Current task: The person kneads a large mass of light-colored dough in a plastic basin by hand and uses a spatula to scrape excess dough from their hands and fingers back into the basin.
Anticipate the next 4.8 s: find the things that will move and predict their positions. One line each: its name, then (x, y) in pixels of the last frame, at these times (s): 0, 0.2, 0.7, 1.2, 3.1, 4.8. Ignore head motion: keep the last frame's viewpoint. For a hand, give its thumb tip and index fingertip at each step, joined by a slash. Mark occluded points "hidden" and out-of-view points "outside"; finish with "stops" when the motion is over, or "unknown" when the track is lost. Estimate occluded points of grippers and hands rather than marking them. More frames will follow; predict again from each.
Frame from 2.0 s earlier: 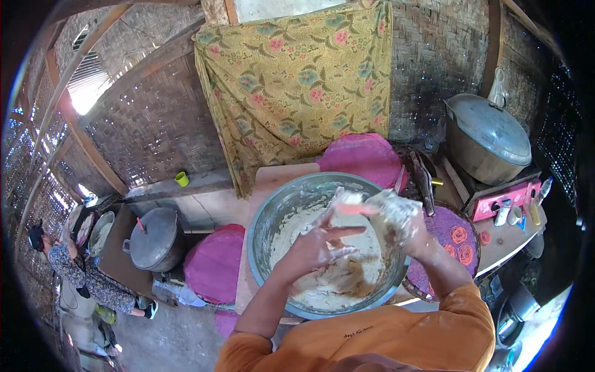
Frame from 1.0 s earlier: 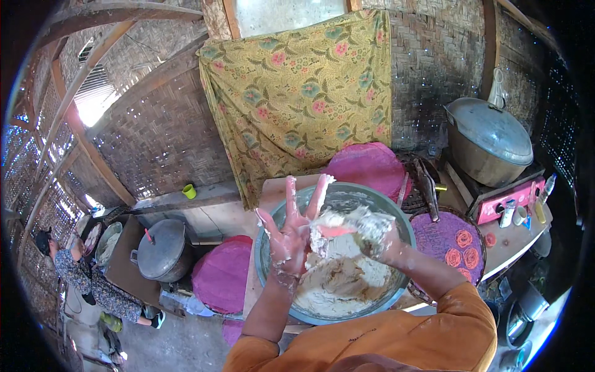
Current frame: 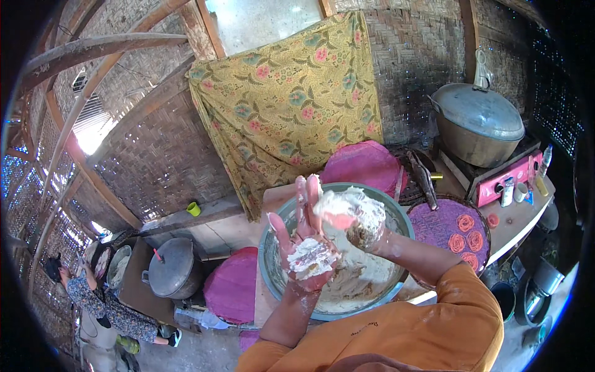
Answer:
pink spatula: (344, 221) (356, 199) (351, 228) (353, 258) (330, 234) (316, 259)
left hand: (262, 222)/(298, 183) (262, 222)/(294, 188) (268, 235)/(317, 198) (223, 238)/(258, 184) (229, 250)/(239, 201) (233, 210)/(250, 180)
right hand: (337, 230)/(329, 208) (341, 218)/(330, 197) (337, 227)/(326, 213) (377, 249)/(355, 240) (349, 245)/(340, 234) (325, 254)/(310, 237)

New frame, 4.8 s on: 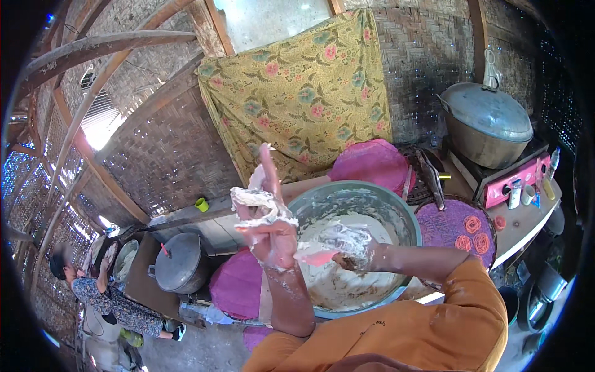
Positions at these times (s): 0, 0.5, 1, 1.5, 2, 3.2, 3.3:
pink spatula: (324, 256) (329, 225) (330, 224) (328, 217) (332, 213) (346, 223) (348, 219)
left hand: (243, 205)/(260, 175) (243, 203)/(268, 170) (225, 221)/(255, 163) (234, 243)/(235, 182) (229, 231)/(240, 184) (249, 214)/(280, 175) (243, 213)/(276, 176)
right hand: (332, 251)/(318, 234) (330, 232)/(320, 217) (347, 230)/(335, 212) (353, 215)/(340, 205) (352, 212)/(340, 203) (368, 236)/(352, 218) (368, 234)/(352, 216)

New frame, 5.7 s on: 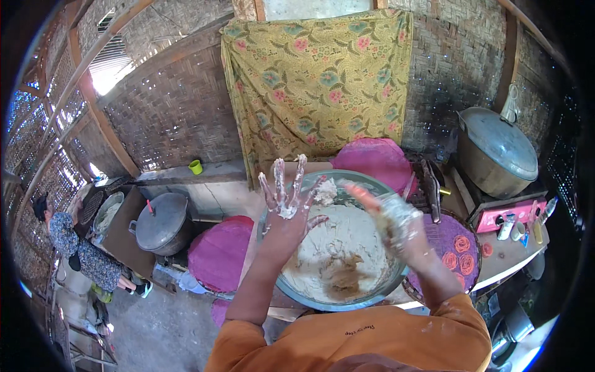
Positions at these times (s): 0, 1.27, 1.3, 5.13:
pink spatula: (370, 202) (340, 223) (340, 221) (346, 236)
left hand: (326, 219)/(323, 176) (346, 254)/(323, 192) (343, 253)/(323, 190) (310, 219)/(320, 204)
right hand: (375, 217)/(366, 203) (356, 251)/(348, 227) (357, 249)/(350, 225) (369, 246)/(358, 234)

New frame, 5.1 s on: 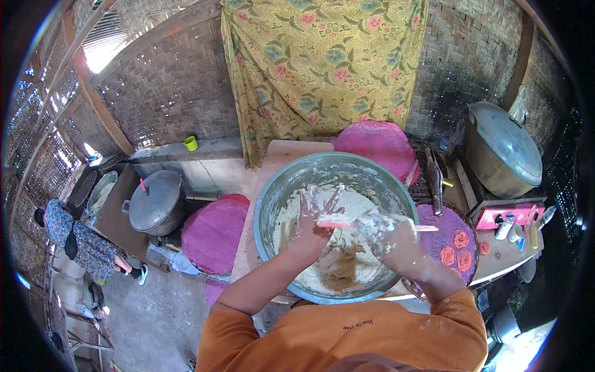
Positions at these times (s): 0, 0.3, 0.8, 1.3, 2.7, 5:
pink spatula: (349, 225) (347, 216) (340, 233) (370, 196) (386, 178) (304, 150)
left hand: (310, 205)/(321, 189) (327, 224)/(333, 209) (327, 224)/(344, 206) (337, 231)/(353, 216) (342, 215)/(345, 186) (306, 202)/(307, 190)
right hand: (372, 238)/(361, 223) (371, 238)/(360, 221) (362, 244)/(351, 231) (382, 210)/(379, 199) (391, 198)/(390, 185) (352, 161)/(329, 163)

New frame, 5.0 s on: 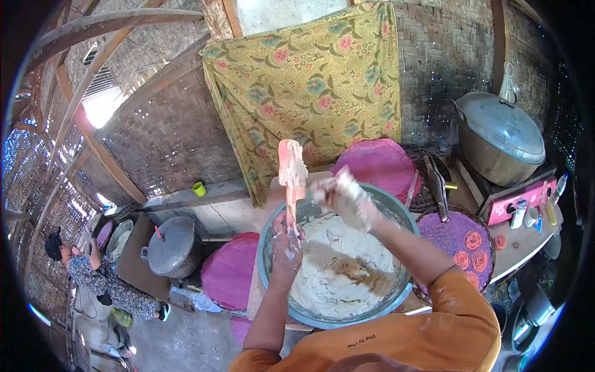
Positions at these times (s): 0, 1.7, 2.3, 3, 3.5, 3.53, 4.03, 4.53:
pink spatula: (292, 188) (350, 215) (357, 223) (306, 199) (348, 213) (349, 214) (367, 242) (358, 239)
left hand: (301, 236)/(301, 225) (318, 250)/(327, 229) (312, 249)/(328, 229) (284, 242)/(284, 228) (312, 251)/(316, 234) (313, 251)/(316, 235) (324, 266)/(333, 249) (338, 266)/(356, 265)
right hand: (336, 192)/(316, 198) (357, 161)/(311, 186) (354, 168)/(313, 191) (389, 149)/(340, 159) (389, 154)/(336, 165) (388, 154)/(336, 165) (385, 169)/(339, 163) (429, 126)/(366, 108)

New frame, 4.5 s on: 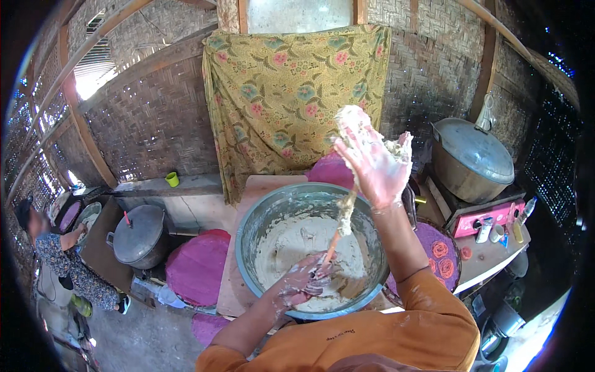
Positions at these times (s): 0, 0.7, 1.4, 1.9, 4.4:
pink spatula: (338, 232) (299, 209) (307, 214) (309, 211) (290, 206)
left hand: (319, 257)/(335, 257) (291, 246)/(305, 240) (291, 253)/(306, 245) (292, 251)/(296, 246) (273, 240)/(277, 232)
right hand: (412, 136)/(361, 114) (372, 168)/(352, 146) (341, 197)/(331, 167) (350, 189)/(342, 160) (377, 166)/(331, 169)

